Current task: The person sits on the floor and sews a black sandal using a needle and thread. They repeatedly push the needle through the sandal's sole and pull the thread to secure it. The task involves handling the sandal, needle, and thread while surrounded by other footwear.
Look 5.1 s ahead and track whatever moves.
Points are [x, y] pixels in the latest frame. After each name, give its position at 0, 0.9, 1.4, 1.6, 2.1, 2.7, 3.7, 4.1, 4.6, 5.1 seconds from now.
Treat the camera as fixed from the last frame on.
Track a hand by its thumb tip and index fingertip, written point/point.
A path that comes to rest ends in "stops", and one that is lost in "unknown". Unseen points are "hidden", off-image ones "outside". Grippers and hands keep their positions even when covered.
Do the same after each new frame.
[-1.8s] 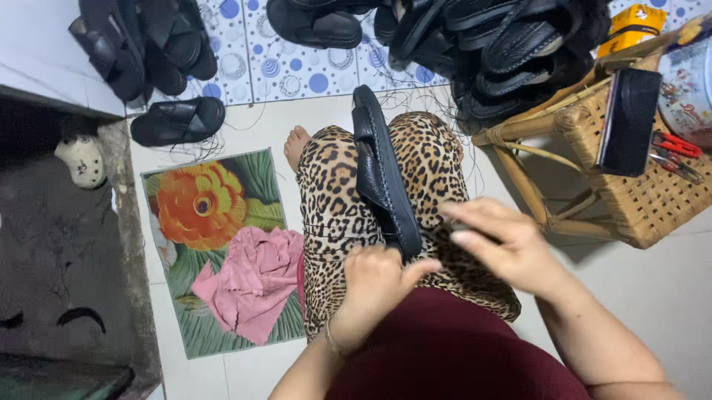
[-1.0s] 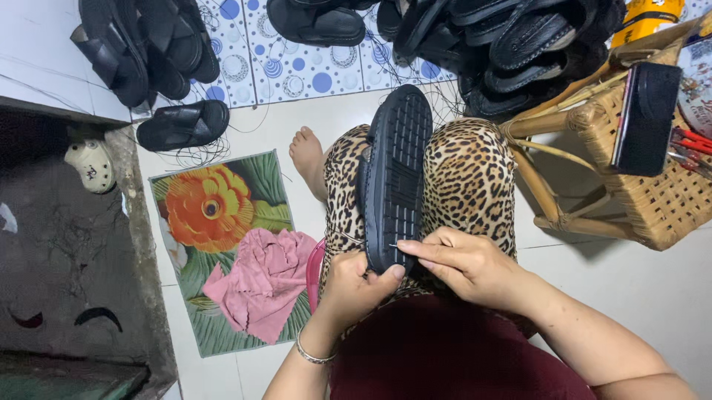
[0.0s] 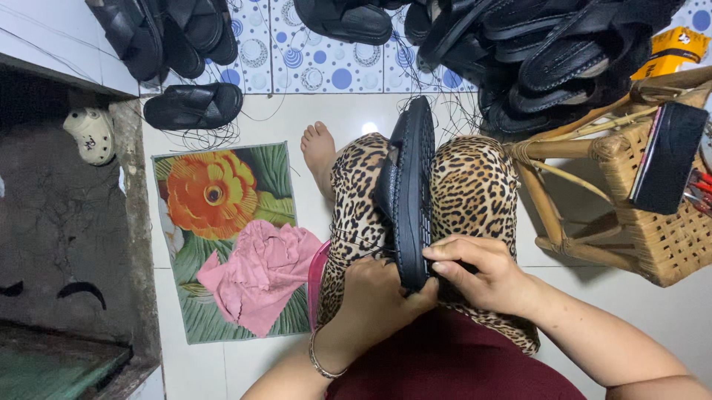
black cross-strap sandal: [408, 193] [408, 190] [409, 194] [415, 197] [416, 202] [415, 204] [415, 202] [420, 202] [416, 195] [413, 189]
sewing awl with hooked needle: [436, 263] [433, 261] [437, 254] [446, 251] [464, 267] [459, 271] [506, 277] [478, 251] [589, 284] outside
black sewing thread: hidden hidden hidden hidden [406, 287] [410, 272] [462, 270] [455, 259] [465, 260] [465, 263]
left hand: [434, 278]/[405, 290] [430, 275]/[396, 283] [446, 289]/[404, 291] [452, 299]/[405, 296] [391, 321]/[389, 309] [412, 290]/[411, 286] [442, 286]/[404, 226] [459, 283]/[393, 221] [445, 275]/[397, 215] [447, 267]/[388, 212]
right hand: [441, 267]/[429, 254] [440, 266]/[427, 249] [437, 234]/[429, 213] [453, 250]/[443, 219] [453, 279]/[446, 241] [450, 285]/[438, 246] [508, 289]/[482, 246] [481, 255]/[451, 239] [519, 247]/[515, 290] outside

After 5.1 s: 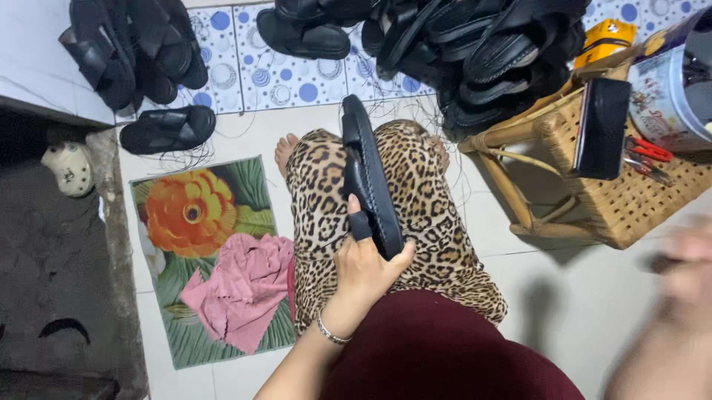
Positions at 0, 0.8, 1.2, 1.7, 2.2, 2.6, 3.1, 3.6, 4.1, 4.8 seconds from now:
black cross-strap sandal: [369, 178] [367, 181] [367, 185] [387, 198] [390, 217] [411, 211] [404, 212] [386, 207] [401, 194] [389, 193]
sewing awl with hooked needle: [659, 263] [448, 266] [477, 247] [509, 226] [461, 167] [484, 196] [449, 227] [427, 221] [447, 204] [427, 214]
black sewing thread: [423, 240] [416, 240] [402, 267] hidden hidden hidden [400, 226] [343, 228] [284, 231] [355, 210]
left hand: [410, 249]/[348, 201] [410, 251]/[374, 226] [407, 255]/[371, 234] [365, 282]/[368, 246] [365, 303]/[379, 288] [367, 268]/[363, 248] [395, 234]/[384, 242] [272, 258]/[266, 259] [114, 280]/[100, 289] [327, 216]/[324, 216]
right hand: [664, 198]/[672, 212] [447, 229]/[436, 274] [445, 272]/[450, 300] [513, 182]/[502, 161] [437, 157]/[431, 145] [445, 191]/[450, 165] [419, 216]/[430, 189] [403, 207]/[408, 180] [422, 195]/[435, 165] [394, 212]/[409, 171]

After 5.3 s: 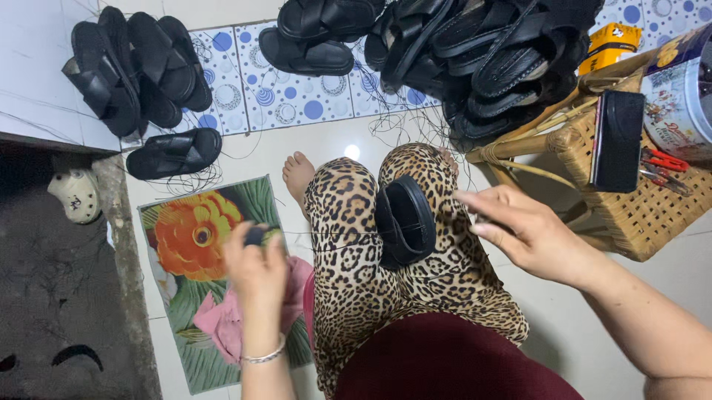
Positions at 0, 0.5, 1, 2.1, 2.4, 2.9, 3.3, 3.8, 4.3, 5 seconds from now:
sewing awl with hooked needle: [478, 219] [436, 221] [432, 217] [440, 220] [485, 200] [439, 219] [436, 217] [422, 213] [420, 216] [503, 212]
black sewing thread: [339, 233] [409, 226] hidden hidden hidden hidden hidden hidden [417, 234] [438, 218]
left hand: [276, 237]/[268, 243] [425, 242]/[394, 179] [430, 234]/[398, 176] [432, 236]/[403, 179] [429, 239]/[398, 179] [431, 240]/[401, 178] [432, 235]/[400, 174] [427, 232]/[399, 170] [421, 257]/[422, 255] [392, 220]/[394, 201]
right hand: [473, 223]/[455, 191] [472, 233]/[432, 216] [488, 229]/[435, 211] [481, 225]/[439, 216] [508, 208]/[470, 197] [471, 231]/[437, 215] [488, 227]/[440, 211] [436, 216]/[436, 210] [436, 221]/[440, 215] [521, 223]/[480, 193]

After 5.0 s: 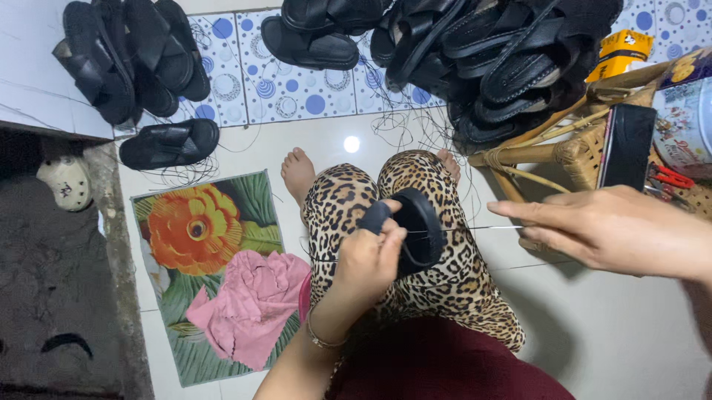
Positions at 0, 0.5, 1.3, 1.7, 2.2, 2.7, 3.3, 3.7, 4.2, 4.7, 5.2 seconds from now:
sewing awl with hooked needle: [510, 228] [488, 249] [547, 204] [516, 221] [477, 242] [464, 236] [497, 241] [458, 234] [434, 231] [429, 229] [425, 228]
black sewing thread: [443, 230] [431, 233] [398, 235] [398, 232] [439, 238] [434, 226] [397, 233] [340, 231] hidden hidden hidden
left hand: [396, 232]/[398, 211] [400, 222]/[401, 200] [310, 228]/[313, 255] [337, 244]/[342, 229] [418, 246]/[401, 235] [407, 225]/[390, 254] [333, 227]/[337, 226] [269, 225]/[262, 221] [427, 248]/[401, 192] [432, 240]/[405, 188] [433, 244]/[403, 198]
right hand: [528, 240]/[487, 206] [468, 217]/[470, 249] [532, 178]/[526, 184] [639, 137]/[641, 129] [442, 241]/[451, 247] [438, 219]/[455, 232] [465, 237]/[459, 202] [474, 243]/[437, 218] [476, 242]/[432, 227] [475, 238]/[445, 223] [437, 231]/[444, 226]

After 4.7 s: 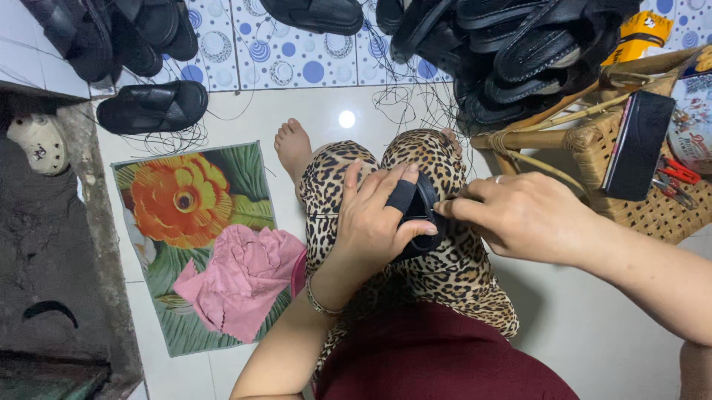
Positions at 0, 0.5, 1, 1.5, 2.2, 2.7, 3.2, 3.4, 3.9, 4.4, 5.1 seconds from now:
sewing awl with hooked needle: [434, 214] [431, 214] [436, 216] [442, 216] [471, 217] [510, 210] [555, 203] [533, 204] [444, 224] stops
black sewing thread: hidden hidden [400, 218] [417, 218] [426, 220] [412, 221] [348, 218] [329, 219] hidden hidden hidden
left hand: [438, 228]/[413, 170] [439, 232]/[410, 181] [424, 263]/[408, 266] [419, 223]/[413, 208] [401, 219]/[393, 188] [386, 222]/[382, 192] [277, 210]/[278, 200] [245, 212]/[240, 206] [425, 236]/[407, 233] [424, 233]/[413, 231] [430, 231]/[421, 227]
right hand: [481, 226]/[451, 209] [444, 218]/[452, 213] [447, 222]/[448, 211] [450, 223]/[445, 208] [525, 220]/[464, 208] [595, 207]/[528, 174] [561, 218]/[531, 185] [537, 219]/[504, 188] [476, 234]/[437, 215] [487, 225]/[439, 210] [507, 229]/[443, 211]

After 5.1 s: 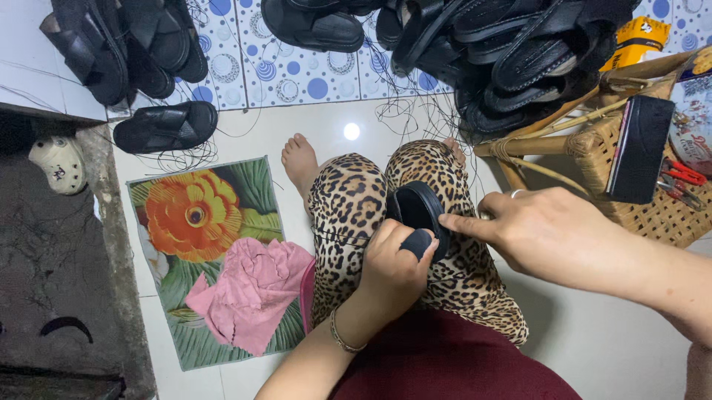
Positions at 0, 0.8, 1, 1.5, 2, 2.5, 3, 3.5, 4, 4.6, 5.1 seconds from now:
sewing awl with hooked needle: [451, 228] [444, 224] [444, 225] [467, 230] [470, 227] [459, 224] [479, 217] [480, 226] [479, 230] [476, 229] [489, 232]
black sewing thread: hidden [415, 244] [421, 227] [431, 230] [426, 230] [409, 235] [418, 230] [421, 232] [420, 232] [425, 232] [435, 227]
left hand: [434, 239]/[425, 235] [407, 234]/[408, 228] [428, 236]/[424, 232] [419, 233]/[418, 204] [400, 229]/[399, 210] [387, 230]/[390, 212] [393, 230]/[387, 212] [393, 226]/[389, 208] [394, 221]/[391, 206] [409, 230]/[408, 216] [413, 235]/[412, 220]
right hand: [510, 234]/[446, 218] [448, 232]/[454, 221] [451, 234]/[449, 218] [522, 235]/[460, 216] [549, 230]/[472, 215] [482, 232]/[440, 214] [454, 225]/[457, 222] [446, 234]/[450, 234] [444, 232]/[442, 228] [440, 231]/[439, 233] [464, 213]/[462, 218]

